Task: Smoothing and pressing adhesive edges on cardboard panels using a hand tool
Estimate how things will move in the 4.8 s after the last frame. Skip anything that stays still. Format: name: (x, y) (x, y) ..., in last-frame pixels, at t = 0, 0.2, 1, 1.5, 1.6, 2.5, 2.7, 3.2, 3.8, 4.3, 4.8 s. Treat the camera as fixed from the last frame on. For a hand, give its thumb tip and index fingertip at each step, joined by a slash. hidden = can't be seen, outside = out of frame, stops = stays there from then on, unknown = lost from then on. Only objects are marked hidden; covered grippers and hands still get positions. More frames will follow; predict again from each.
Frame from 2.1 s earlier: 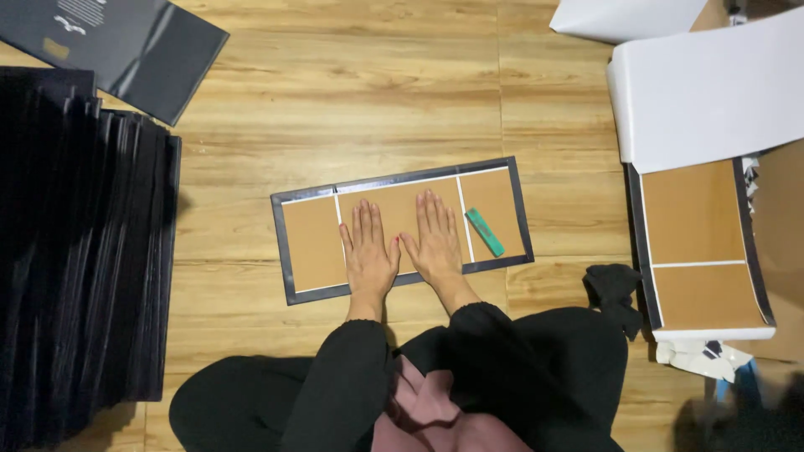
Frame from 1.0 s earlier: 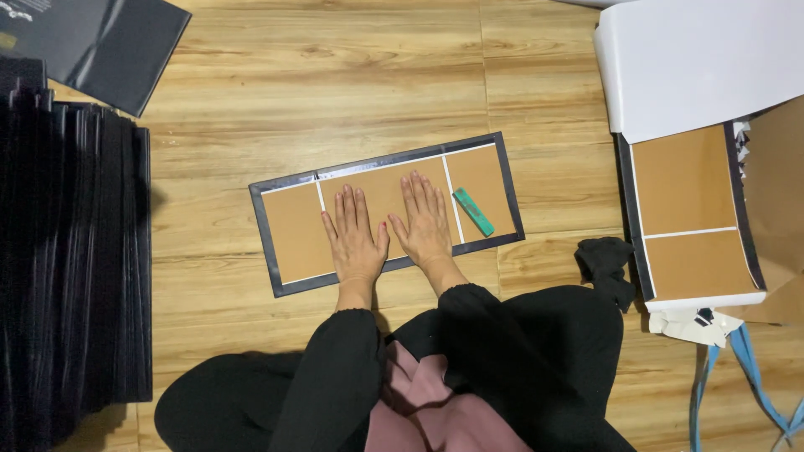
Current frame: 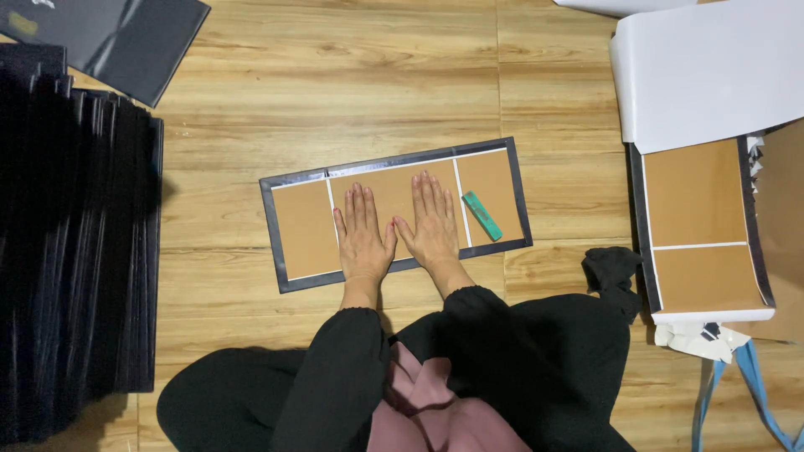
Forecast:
left hand: (392, 225)/(368, 189) (393, 225)/(370, 190) (397, 227)/(374, 189) (385, 230)/(377, 192) (394, 226)/(374, 186) (371, 235)/(339, 199) (371, 235)/(339, 199) (368, 243)/(337, 208) (395, 217)/(369, 179) stops
right hand: (394, 219)/(414, 178) (394, 220)/(415, 180) (402, 215)/(420, 181) (357, 225)/(377, 172) (387, 219)/(404, 176) (404, 220)/(424, 181) (408, 221)/(430, 181) (404, 227)/(428, 187) (405, 209)/(429, 170) stops

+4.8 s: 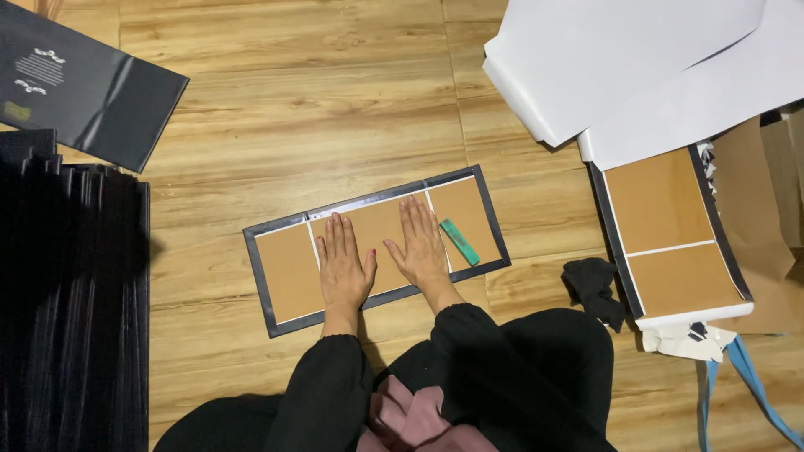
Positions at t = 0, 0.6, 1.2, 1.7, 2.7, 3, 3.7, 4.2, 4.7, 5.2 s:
black-edged cardboard panel: (377, 250) (377, 250) (377, 250) (375, 249) (353, 266) stops
green smoothing tool: (460, 241) (460, 241) (460, 241) (458, 236) (483, 243) (499, 257) (480, 262) (504, 283) (487, 285) (474, 269)
left hand: (375, 252)/(347, 217) (374, 252)/(346, 219) (374, 254)/(348, 220) (269, 267)/(249, 263) (363, 282)/(333, 250) (431, 304)/(416, 263) (403, 303)/(374, 246) (403, 305)/(373, 246) (402, 304)/(373, 245) (402, 312)/(373, 245)
right hand: (383, 243)/(401, 202) (383, 243)/(400, 204) (383, 245)/(401, 206) (450, 242)/(456, 228) (481, 250)/(486, 238) (499, 266)/(506, 252) (479, 270)/(481, 256) (508, 292)/(509, 277) (492, 291)/(490, 280) (479, 277)/(481, 267)

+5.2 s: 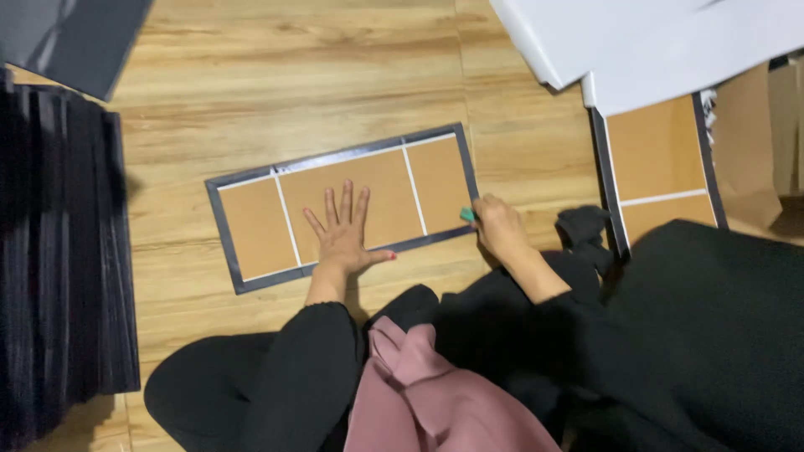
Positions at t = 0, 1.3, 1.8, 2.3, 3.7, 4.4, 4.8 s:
green smoothing tool: (470, 216) (382, 203) (356, 201) stops
left hand: (395, 257)/(367, 189) (387, 235)/(353, 187) (342, 216)/(308, 182) (341, 217)/(309, 181) (330, 215)/(297, 181) (333, 221)/(300, 187) (361, 208)/(343, 176)
right hand: (474, 225)/(476, 215) (380, 214)/(383, 195) (398, 187)/(413, 149) (397, 187)/(413, 149) (379, 189)/(394, 150) (379, 198)/(397, 159) (384, 178)/(399, 142)

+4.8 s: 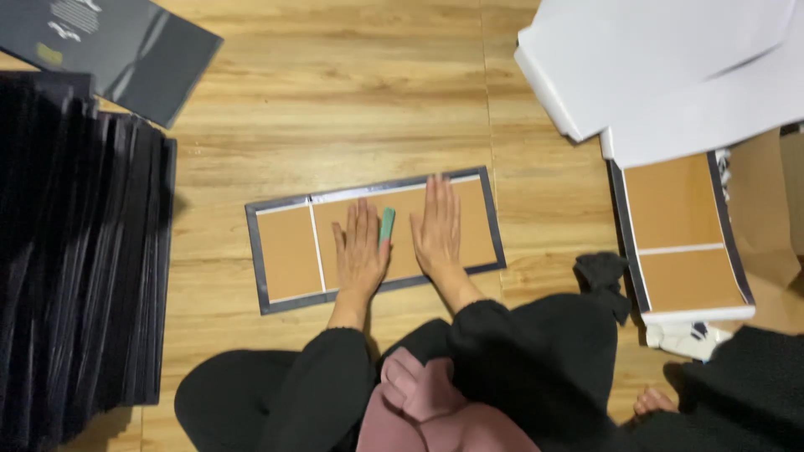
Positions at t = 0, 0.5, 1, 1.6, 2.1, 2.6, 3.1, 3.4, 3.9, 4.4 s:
green smoothing tool: (387, 227) (387, 227) (383, 231) (360, 293) (355, 281) (388, 269) (473, 258) (493, 239) (512, 271) (565, 260)
left hand: (388, 239)/(374, 207) (387, 240)/(363, 207) (358, 297)/(304, 239) (356, 301)/(301, 238) (355, 300)/(301, 237) (348, 302)/(301, 236) (350, 302)/(301, 237) (350, 304)/(300, 238) (351, 299)/(299, 234) (270, 244)/(243, 245)
right hand: (412, 212)/(430, 180) (401, 230)/(417, 194) (385, 242)/(379, 223) (379, 299)/(370, 288) (373, 296)/(362, 279) (401, 286)/(400, 271) (474, 274)/(481, 260) (500, 246)/(502, 231) (517, 283)/(518, 260) (492, 235)/(502, 227)

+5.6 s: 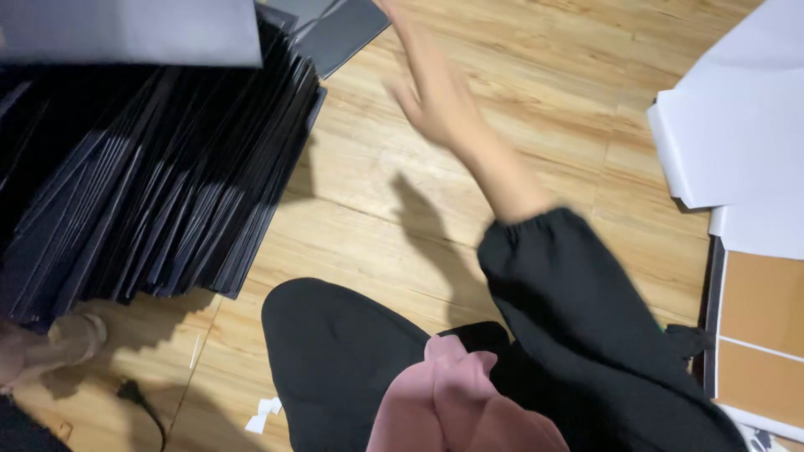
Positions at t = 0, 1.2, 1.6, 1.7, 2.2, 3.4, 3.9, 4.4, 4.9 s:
black-edged cardboard panel with white flap: (769, 308) (774, 294) outside outside outside (444, 223) (443, 222) (426, 221) (440, 216)
right hand: (391, 77)/(395, 36) (751, 403)/(789, 394) unknown

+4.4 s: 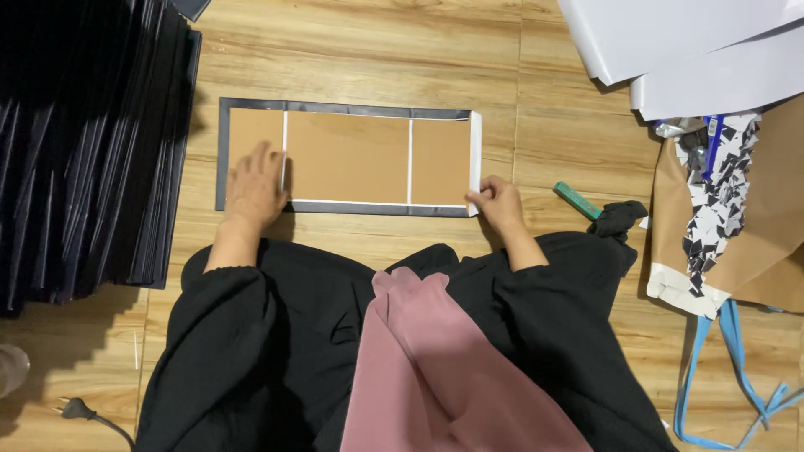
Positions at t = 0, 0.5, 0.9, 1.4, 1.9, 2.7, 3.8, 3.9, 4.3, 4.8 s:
green smoothing tool: (579, 201) (579, 201) (579, 201) (579, 201) (579, 201) (579, 201) (579, 201) (579, 201) (560, 189) (455, 137)
black-edged cardboard panel with white flap: (348, 158) (361, 150) (393, 149) (342, 152) (332, 154) stops
left hand: (287, 195)/(283, 157) (287, 194)/(283, 159) (280, 176)/(263, 159) (238, 168)/(209, 147) (409, 203)/(389, 155) (422, 208)/(398, 160) (419, 202)/(396, 160) stops
right hand: (472, 195)/(480, 189) (504, 167)/(506, 165) (499, 169)/(507, 175) (467, 177)/(475, 182) (461, 166)/(471, 133) (454, 125)/(449, 114) (445, 174)/(451, 143) (440, 173)/(443, 147) (559, 196)/(568, 187) (452, 144)/(459, 145)

